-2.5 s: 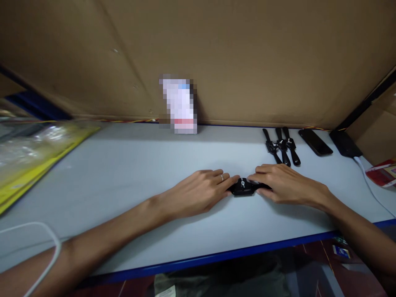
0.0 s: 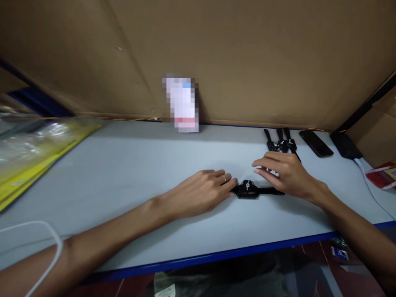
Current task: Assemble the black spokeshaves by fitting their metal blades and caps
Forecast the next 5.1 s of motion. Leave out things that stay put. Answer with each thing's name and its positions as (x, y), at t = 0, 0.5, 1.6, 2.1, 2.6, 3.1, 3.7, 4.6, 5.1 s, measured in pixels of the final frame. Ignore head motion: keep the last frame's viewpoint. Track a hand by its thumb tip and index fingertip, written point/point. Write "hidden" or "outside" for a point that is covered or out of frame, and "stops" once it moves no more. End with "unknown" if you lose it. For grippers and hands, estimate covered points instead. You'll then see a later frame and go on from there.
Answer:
black spokeshave: (247, 190) (247, 190) (245, 187) (242, 179) (217, 149) (224, 146) (224, 146) (235, 144) (235, 144)
black spokeshave: (291, 145) (291, 145) (291, 145) (291, 145) (295, 146) (297, 144) (271, 150) (239, 178) (238, 176)
left hand: (232, 192)/(231, 188) (232, 192)/(230, 189) (229, 188)/(228, 188) (227, 184)/(227, 182) (209, 158)/(206, 155) (214, 161)/(218, 149) (222, 169)/(226, 152) (225, 167)/(232, 164) (228, 177)/(232, 170)
right hand: (255, 172)/(251, 171) (249, 186)/(247, 183) (245, 184)/(249, 183) (292, 143)/(299, 149) (298, 153)/(302, 154) (303, 155)/(304, 154) (280, 162)/(288, 163) (260, 178)/(258, 177) (258, 175)/(254, 174)

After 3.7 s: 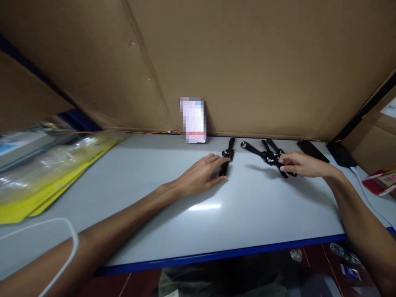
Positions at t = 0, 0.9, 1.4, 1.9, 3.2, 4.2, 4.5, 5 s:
black spokeshave: (228, 155) (238, 153) stops
black spokeshave: (269, 158) (241, 182) (241, 180) (241, 183) (247, 195) stops
spokeshave cap with metal blade: hidden (244, 183) (243, 182) (244, 185) (250, 195) (248, 192) stops
left hand: (226, 176)/(229, 161) (229, 174)/(235, 172) (232, 183)/(235, 177) (233, 187)/(236, 180) (241, 213)/(240, 209) (242, 211)/(236, 197) (234, 198)/(236, 195) (237, 199)/(232, 198)
right hand: (279, 169)/(286, 170) (261, 184)/(259, 184) (259, 181)/(255, 181) (258, 179)/(253, 180) (255, 176)/(251, 181) (253, 179)/(255, 185) (247, 187)/(249, 190) (242, 189)/(256, 193)

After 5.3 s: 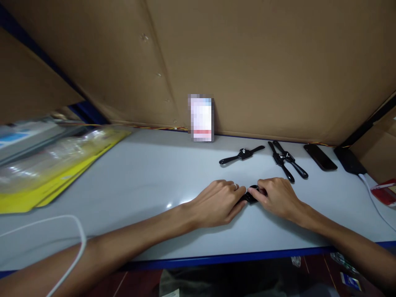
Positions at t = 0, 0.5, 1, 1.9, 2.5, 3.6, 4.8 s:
black spokeshave: (252, 195) (252, 193) (252, 193) (253, 194) (252, 184) (251, 182) (250, 193)
spokeshave cap with metal blade: (253, 191) (253, 189) (252, 188) (253, 190) (254, 184) (253, 181) (250, 188)
left hand: (244, 201)/(236, 200) (244, 200)/(238, 200) (244, 200)/(238, 200) (244, 201)/(238, 201) (239, 192)/(235, 192) (239, 192)/(239, 191) (241, 197)/(232, 197)
right hand: (250, 188)/(263, 199) (251, 188)/(260, 198) (252, 187)/(260, 197) (251, 188)/(263, 198) (250, 186)/(257, 193) (247, 184)/(256, 192) (253, 189)/(248, 188)

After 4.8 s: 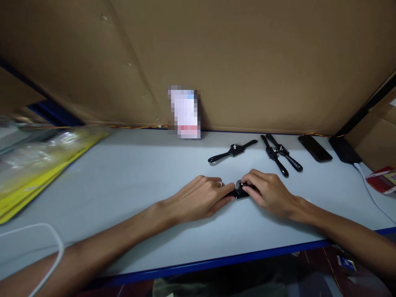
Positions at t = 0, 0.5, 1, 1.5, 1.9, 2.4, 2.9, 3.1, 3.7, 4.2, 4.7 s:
right hand: (245, 186)/(240, 185) (246, 186)/(245, 187) (251, 182)/(249, 187) (244, 188)/(249, 189) (248, 191)/(242, 193) (247, 189)/(242, 191) (246, 187)/(243, 188) (245, 190)/(240, 191) (242, 192)/(242, 193) (245, 188)/(241, 190) (245, 186)/(242, 187)

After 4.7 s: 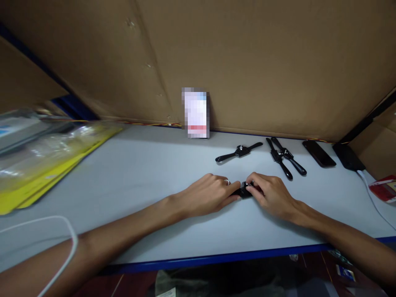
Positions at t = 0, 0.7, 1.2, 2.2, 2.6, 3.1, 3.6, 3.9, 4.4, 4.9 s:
black spokeshave: (246, 191) (245, 191) (245, 192) (245, 192) (247, 191) (248, 191) (250, 191) (250, 191) (251, 192) (245, 169)
spokeshave cap with metal blade: (246, 186) (246, 186) (245, 186) (246, 186) (248, 185) (250, 184) (259, 168) (260, 167) stops
left hand: (238, 195)/(230, 193) (238, 195)/(230, 193) (239, 194)/(229, 194) (238, 195)/(229, 194) (238, 195)/(229, 193) (238, 196)/(231, 193) (239, 195)/(231, 194) (239, 195)/(232, 193) (239, 196)/(233, 192) (233, 175)/(228, 170)
right hand: (250, 187)/(247, 187) (250, 187)/(245, 188) (247, 190)/(247, 191) (248, 188)/(247, 187) (248, 186)/(248, 185) (250, 185)/(249, 182) (260, 163)/(260, 167) (262, 162)/(260, 164) (269, 162)/(259, 155) (292, 144)/(293, 140)

